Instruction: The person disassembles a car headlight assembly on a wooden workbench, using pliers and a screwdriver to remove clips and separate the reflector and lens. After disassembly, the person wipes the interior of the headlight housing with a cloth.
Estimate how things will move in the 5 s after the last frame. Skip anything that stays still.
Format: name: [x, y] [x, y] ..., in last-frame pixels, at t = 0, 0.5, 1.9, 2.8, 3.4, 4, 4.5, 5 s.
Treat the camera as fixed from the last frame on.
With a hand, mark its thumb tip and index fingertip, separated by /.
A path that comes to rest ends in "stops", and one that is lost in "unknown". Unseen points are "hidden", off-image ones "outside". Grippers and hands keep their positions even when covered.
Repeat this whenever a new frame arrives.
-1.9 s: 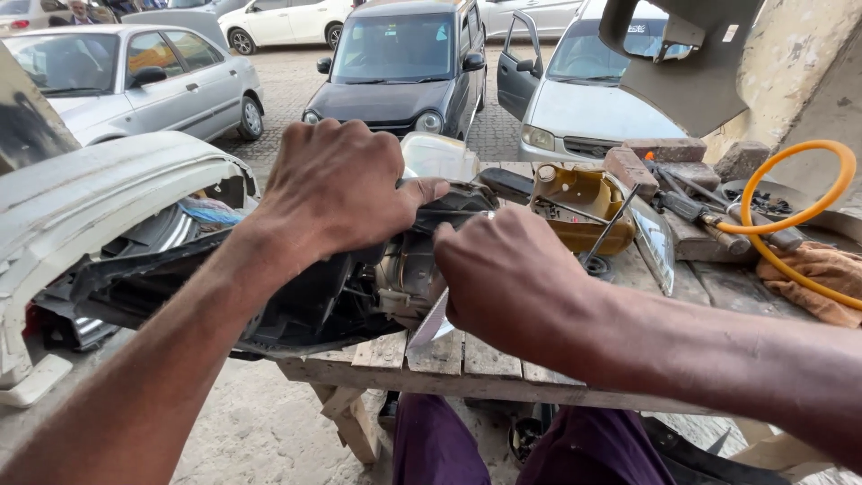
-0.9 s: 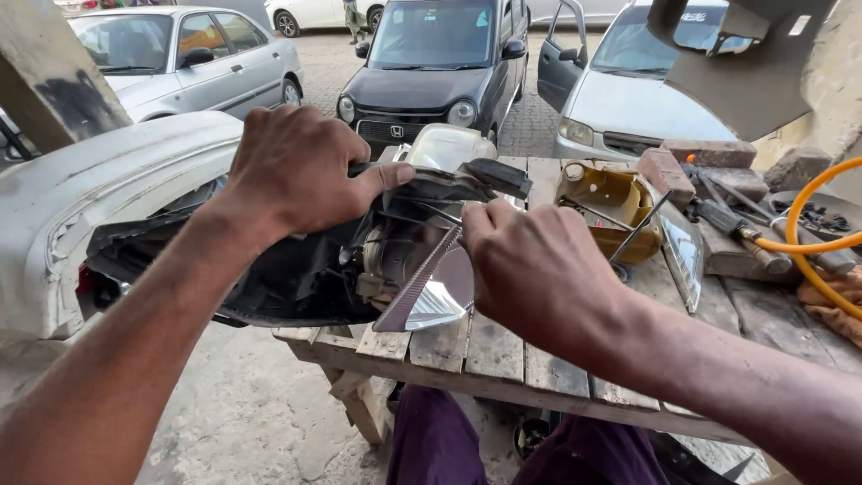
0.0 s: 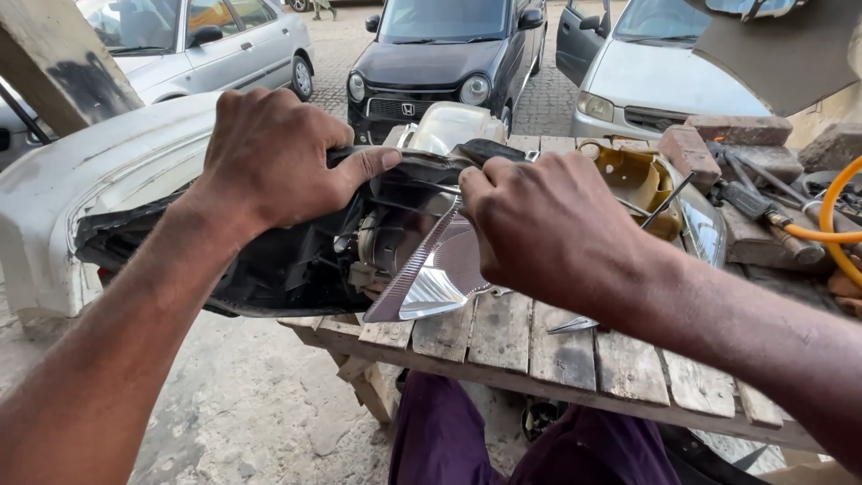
black headlight housing: [290, 263] [288, 266] [298, 264] [329, 267] [319, 301] [317, 313] [314, 315] [360, 326]
chrome headlight reflector: [431, 267] [453, 269] [443, 269] [457, 162] [386, 166] [377, 191] [372, 186] [421, 218]
blue-handled screwdriver: [451, 191] [466, 199] [468, 210] [409, 201] [372, 306] [349, 313] [350, 314] [436, 308]
left hand: [401, 158]/[315, 184] [403, 193]/[312, 195] [414, 162]/[324, 178] [331, 123]/[284, 194] [256, 229]/[265, 282] [254, 271]/[272, 316] [246, 269]/[273, 326] [297, 260]/[306, 312]
right hand: [516, 204]/[511, 219] [479, 211]/[510, 217] [508, 211]/[536, 229] [430, 248]/[409, 199] [366, 320]/[354, 280] [348, 331]/[350, 318] [352, 347]/[351, 307] [416, 312]/[425, 286]

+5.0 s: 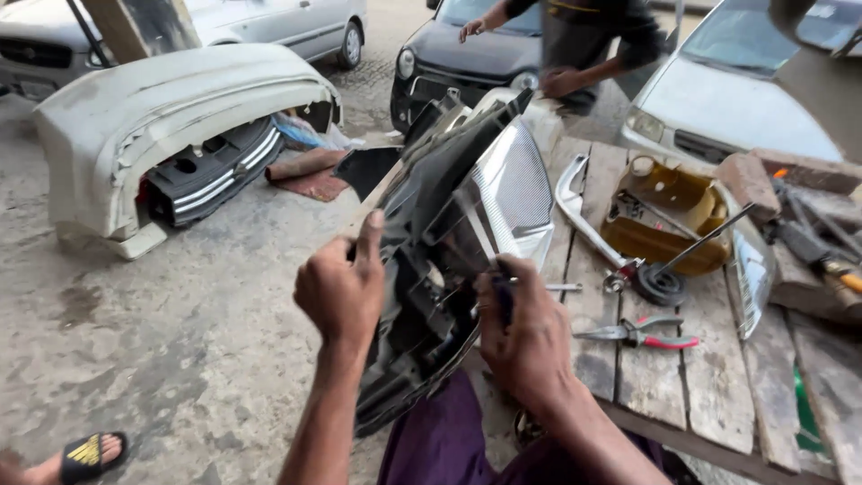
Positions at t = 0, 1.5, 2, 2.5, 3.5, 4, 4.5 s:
black headlight housing: [418, 290] [418, 260] [471, 244] [473, 280] [502, 270] stops
chrome headlight reflector: [505, 195] [510, 134] [540, 146] [563, 163] [578, 159] [585, 141] [567, 149]
blue-handled screwdriver: [501, 286] hidden hidden hidden hidden hidden [694, 103]
left hand: [380, 214]/[375, 266] [344, 173]/[335, 225] [419, 133]/[409, 163] [432, 183]/[425, 197] [437, 118]/[452, 124] [533, 148]/[537, 114] [522, 150]/[532, 109]
right hand: [481, 286]/[493, 262] [611, 209]/[613, 209] [664, 203]/[657, 205] [703, 214]/[681, 221] [718, 223]/[665, 210] [711, 172]/[667, 167] [647, 104]/[668, 110]

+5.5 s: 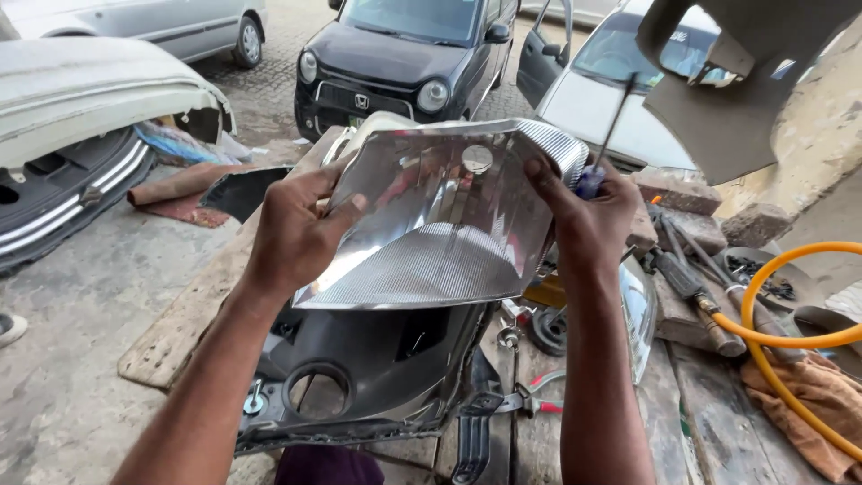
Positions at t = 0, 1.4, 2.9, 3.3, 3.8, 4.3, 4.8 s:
black headlight housing: [364, 361] [364, 361] [357, 367] [359, 360] [361, 359] [369, 352] [374, 341]
chrome headlight reflector: [442, 216] [405, 251] [530, 108] [536, 115] [534, 138] [492, 185] [473, 191]
blue-handled screwdriver: [593, 168] [519, 391] [527, 411] stops
left hand: [361, 196]/[369, 162] [386, 156]/[397, 171] [423, 280]/[410, 250] [418, 284]/[407, 255] stops
right hand: [512, 166]/[539, 153] [509, 407]/[507, 380] [634, 114]/[663, 130] [599, 128]/[636, 158] [563, 133]/[602, 163] [493, 155]/[555, 170] [468, 189]/[508, 187]

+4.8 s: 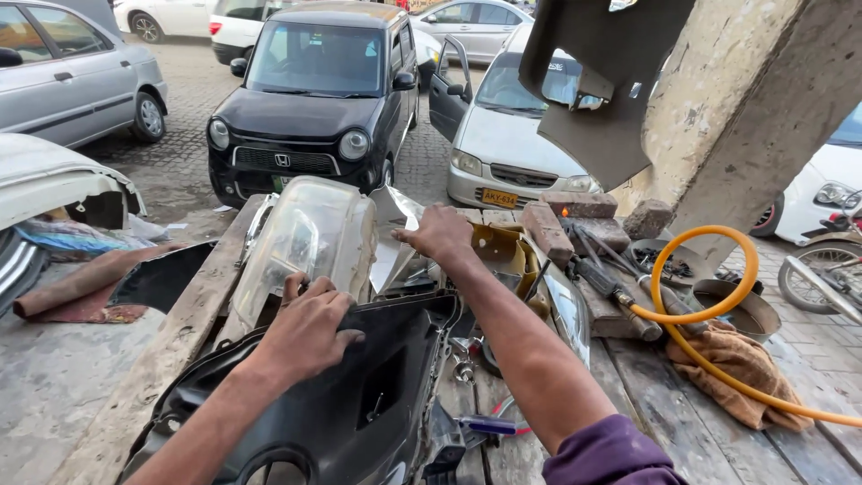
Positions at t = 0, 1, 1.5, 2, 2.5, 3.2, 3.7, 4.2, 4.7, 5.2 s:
black headlight housing: [323, 404] [308, 393] [292, 259] [296, 320] [327, 310] [291, 356] [293, 411] [303, 462] [315, 469] [324, 466]
chrome headlight reflector: [397, 236] [391, 277] stops
left hand: [358, 336]/[347, 307] [228, 318]/[210, 283] [211, 236]/[204, 207] [277, 241]/[314, 234] [306, 247]/[332, 236] [296, 299]/[331, 249] [319, 323]/[369, 253] [362, 381]/[371, 336] [374, 381]/[376, 348] [365, 388]/[373, 355]
right hand: [391, 236]/[428, 227] [415, 314]/[424, 308] [401, 342]/[402, 368] outside [361, 440]/[374, 447] [371, 421]/[379, 416] [380, 250]/[390, 207] [376, 299]/[379, 277] [399, 290]/[392, 285] [492, 290]/[486, 284]

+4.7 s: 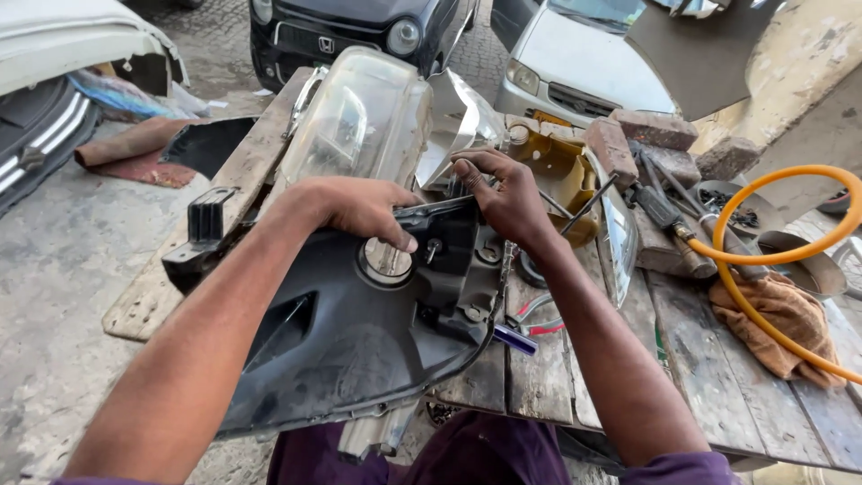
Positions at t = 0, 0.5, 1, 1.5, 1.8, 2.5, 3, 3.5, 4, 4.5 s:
black headlight housing: [353, 321] [363, 321] [223, 255] [171, 262] [173, 265] [203, 264] [198, 273] [241, 253] [238, 254] [232, 271]
clear plastic headlight lens: [357, 124] [357, 124] [357, 124] [357, 124] [361, 159] [376, 143] [395, 93] [484, 104] [526, 107] [497, 142]
left hand: [421, 248]/[423, 223] [413, 251]/[421, 227] [236, 140]/[247, 110] [143, 163]/[116, 142] [128, 166]/[113, 147] [152, 159]/[143, 165] [154, 160]/[139, 169] [225, 130]/[210, 134] [228, 150]/[179, 119] [291, 14]/[294, 34]
right hand: [460, 161]/[452, 157] [556, 182]/[550, 176] [525, 220]/[525, 214] [474, 202]/[475, 195] [411, 158]/[407, 181] [417, 118]/[423, 148] [463, 89]/[446, 127] [562, 144]/[544, 159] [583, 183]/[569, 188] [575, 197]/[570, 209]

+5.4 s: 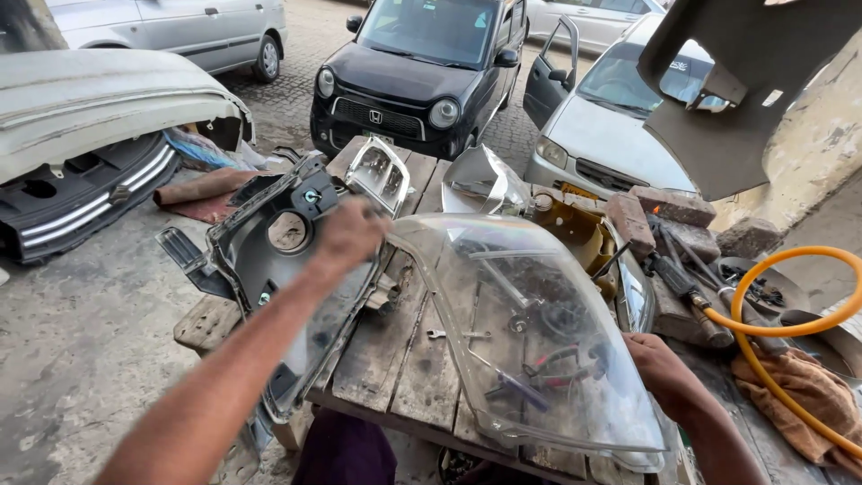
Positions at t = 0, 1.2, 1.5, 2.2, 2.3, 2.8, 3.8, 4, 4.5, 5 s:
black headlight housing: [294, 290] [288, 276] [291, 272] [293, 161] [300, 164] [254, 77] [253, 72] [204, 53] [237, 92] [269, 51]
clear plastic headlight lens: [539, 330] [525, 317] stops
orange-brown cloth: [801, 401] [794, 293] [791, 254] [438, 192] [423, 138] [286, 226] [199, 117] [186, 232] [317, 275] [245, 130]
left hand: [389, 222]/[390, 220] [294, 215]/[272, 177] [285, 205]/[275, 191] [295, 110]/[289, 5] [307, 105]/outside [218, 75]/outside [174, 95]/outside [113, 68]/outside [137, 65]/outside [213, 43]/outside

